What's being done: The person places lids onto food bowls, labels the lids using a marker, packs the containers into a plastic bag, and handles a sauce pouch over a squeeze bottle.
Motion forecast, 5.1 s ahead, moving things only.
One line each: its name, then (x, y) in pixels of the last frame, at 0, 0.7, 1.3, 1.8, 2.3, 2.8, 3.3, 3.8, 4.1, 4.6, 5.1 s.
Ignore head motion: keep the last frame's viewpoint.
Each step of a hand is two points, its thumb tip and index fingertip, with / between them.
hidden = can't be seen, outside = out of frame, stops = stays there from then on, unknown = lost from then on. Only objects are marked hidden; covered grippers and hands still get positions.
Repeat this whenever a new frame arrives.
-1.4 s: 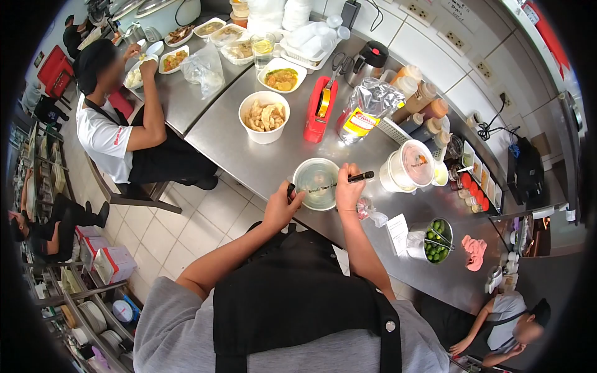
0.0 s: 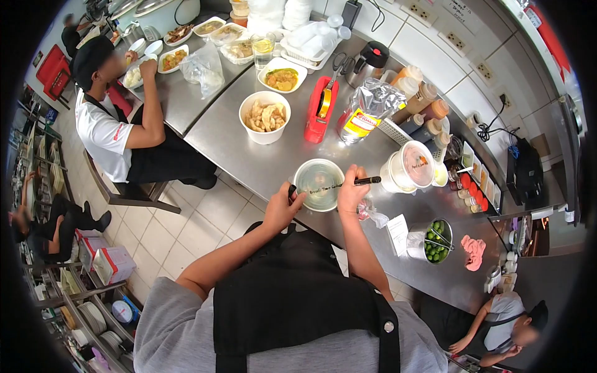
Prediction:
black marker: (364, 181) (367, 182) (369, 214) (378, 196) (399, 195) (383, 217) stops
black marker cap: (291, 191) (291, 191) (336, 164) (345, 189) (374, 202) (379, 232) stops
lidded bowl of greenish soup: (319, 185) (319, 184) (362, 164) stops
paper bowl of fried pieces: (265, 117) (265, 117) (265, 117) (265, 117) (265, 117) (274, 135) (307, 192) (320, 188) (320, 188) (318, 183) (321, 179)
left hand: (304, 194)/(293, 198) (305, 193)/(294, 197) (347, 171)/(337, 171) (348, 196)/(342, 191) (311, 169)/(307, 147) (271, 160)/(262, 150) (305, 219)/(289, 166) (316, 218)/(306, 165) (316, 217)/(309, 167) (318, 210)/(311, 160) (315, 205)/(317, 178)
right hand: (353, 165)/(354, 180) (357, 164)/(356, 180) (361, 183)/(359, 192) (378, 174)/(366, 188) (394, 176)/(387, 181) (388, 209)/(400, 208) (333, 184)/(331, 186) (355, 181)/(345, 184) (353, 182)/(342, 188) (352, 174)/(341, 183) (403, 177)/(400, 172)

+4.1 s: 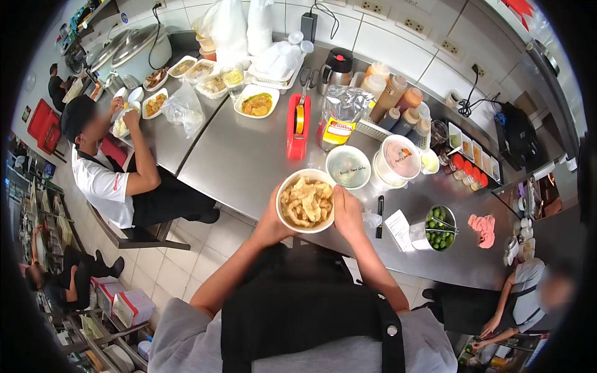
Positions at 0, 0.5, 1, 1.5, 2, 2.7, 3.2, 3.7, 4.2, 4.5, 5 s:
clear round plastic lid: hidden hidden hidden hidden hidden hidden (409, 146) (325, 163) (305, 190) (309, 192) (302, 185)
left hand: (308, 229)/(291, 184) (308, 223)/(291, 177) (305, 219)/(302, 193) (269, 216)/(262, 211) (268, 252)/(264, 250) (259, 243)/(258, 239) (261, 182)/(264, 176) (300, 169)/(305, 167) (284, 172)/(286, 161) (288, 170)/(296, 162) (276, 158)/(281, 149)
right hand: (336, 189)/(328, 198) (334, 182)/(327, 193) (379, 174)/(378, 170) unknown

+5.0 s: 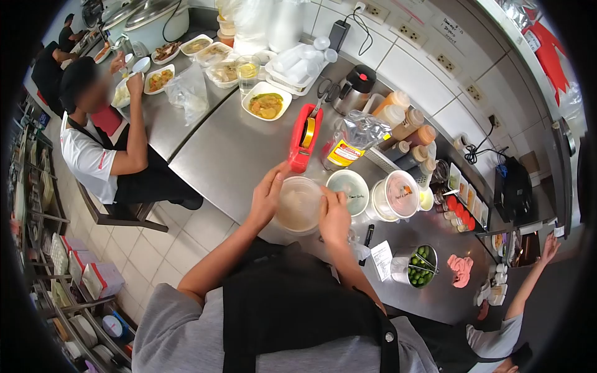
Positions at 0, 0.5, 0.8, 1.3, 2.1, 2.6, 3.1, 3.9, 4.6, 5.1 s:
clear round plastic lid: (298, 203) (333, 213) (335, 217) (298, 203) (298, 204) (301, 201) (302, 207) stops
left hand: (279, 174)/(285, 165) (263, 190)/(272, 181) (265, 186)/(275, 179) (267, 175)/(282, 171) (283, 190)/(295, 175) (285, 189)/(296, 176) (284, 190)/(293, 179) (305, 147)/(300, 162) (293, 138)/(287, 130) (292, 190)/(274, 159)
right hand: (325, 198)/(325, 188) (354, 199)/(351, 188) (360, 198)/(359, 190) (328, 197)/(328, 188) (320, 201)/(318, 183) (292, 205)/(299, 182) (319, 145)/(318, 145) (267, 316)/(274, 311) (340, 294)/(347, 301) (308, 235)/(317, 247)

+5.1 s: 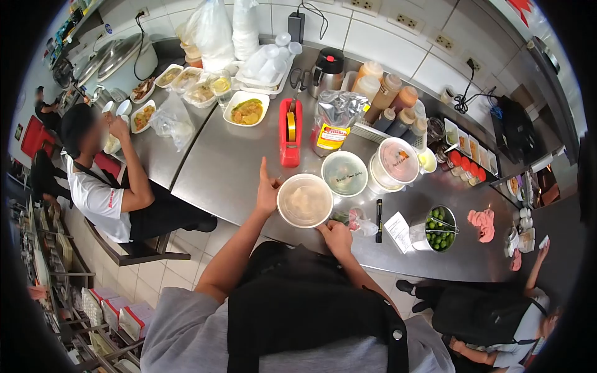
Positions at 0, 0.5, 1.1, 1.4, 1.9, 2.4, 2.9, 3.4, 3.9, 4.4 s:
paper bowl of fried pieces: (304, 200) (305, 201) (286, 207) (274, 196) (273, 202) (293, 199) (293, 199) (293, 199) (293, 199) (297, 199)
clear round plastic lid: (304, 200) (305, 200) (284, 206) (266, 195) (270, 201) (293, 199) (293, 199) (293, 199) (293, 199) (297, 199)
strip of clear tape: hidden hidden hidden hidden hidden hidden hidden hidden (309, 206) (297, 199)
left hand: (289, 184)/(265, 159) (277, 173)/(288, 183) (265, 195)/(284, 193) (244, 191)/(268, 184) (252, 208)/(271, 198) (277, 202)/(251, 192) (289, 141)/(285, 156) (292, 153)/(286, 154) (251, 144)/(235, 132) (280, 184)/(263, 159)
right hand: (317, 224)/(329, 234) (319, 225)/(328, 231) (313, 225)/(328, 231) (326, 211)/(334, 209) (306, 172)/(301, 174) (285, 138)/(288, 144) (296, 309)/(298, 302) (348, 277)/(352, 272) (349, 236)/(351, 252) (315, 219)/(324, 227)

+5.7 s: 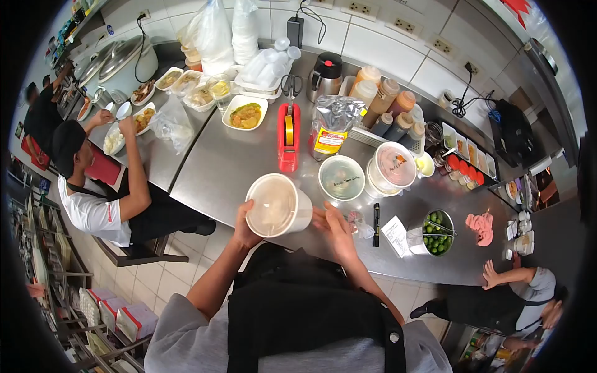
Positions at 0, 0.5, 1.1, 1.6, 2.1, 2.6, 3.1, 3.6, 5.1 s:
black marker: (376, 225) (376, 225) (359, 224) (344, 197) (328, 203) stops
black marker cap: (376, 241) (376, 241) (339, 232) (276, 213) (276, 218) stops
paper bowl of fried pieces: (278, 205) (301, 209) (306, 209) stops
clear round plastic lid: (271, 205) (301, 209) (306, 209) stops
left hand: (249, 199)/(273, 194) (283, 212)/(285, 204) (335, 238)/(333, 238) (289, 214)/(276, 218) (289, 217)/(281, 220) stops
right hand: (329, 211)/(323, 203) (382, 212)/(386, 214) (344, 211)/(338, 220) (338, 184)/(330, 187) (307, 193)/(316, 205) (305, 195)/(315, 204) stops

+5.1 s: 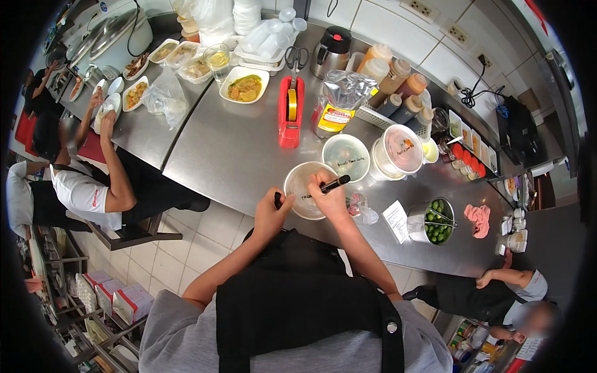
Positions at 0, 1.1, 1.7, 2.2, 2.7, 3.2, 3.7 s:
black marker: (331, 185) (333, 184) (341, 184) (341, 184) (344, 183) stops
right hand: (310, 179)/(322, 188) (314, 178)/(324, 186) (322, 174)/(331, 185) (321, 177)/(330, 185) (323, 177)/(333, 184) (327, 172)/(336, 183) (328, 172)/(335, 183)

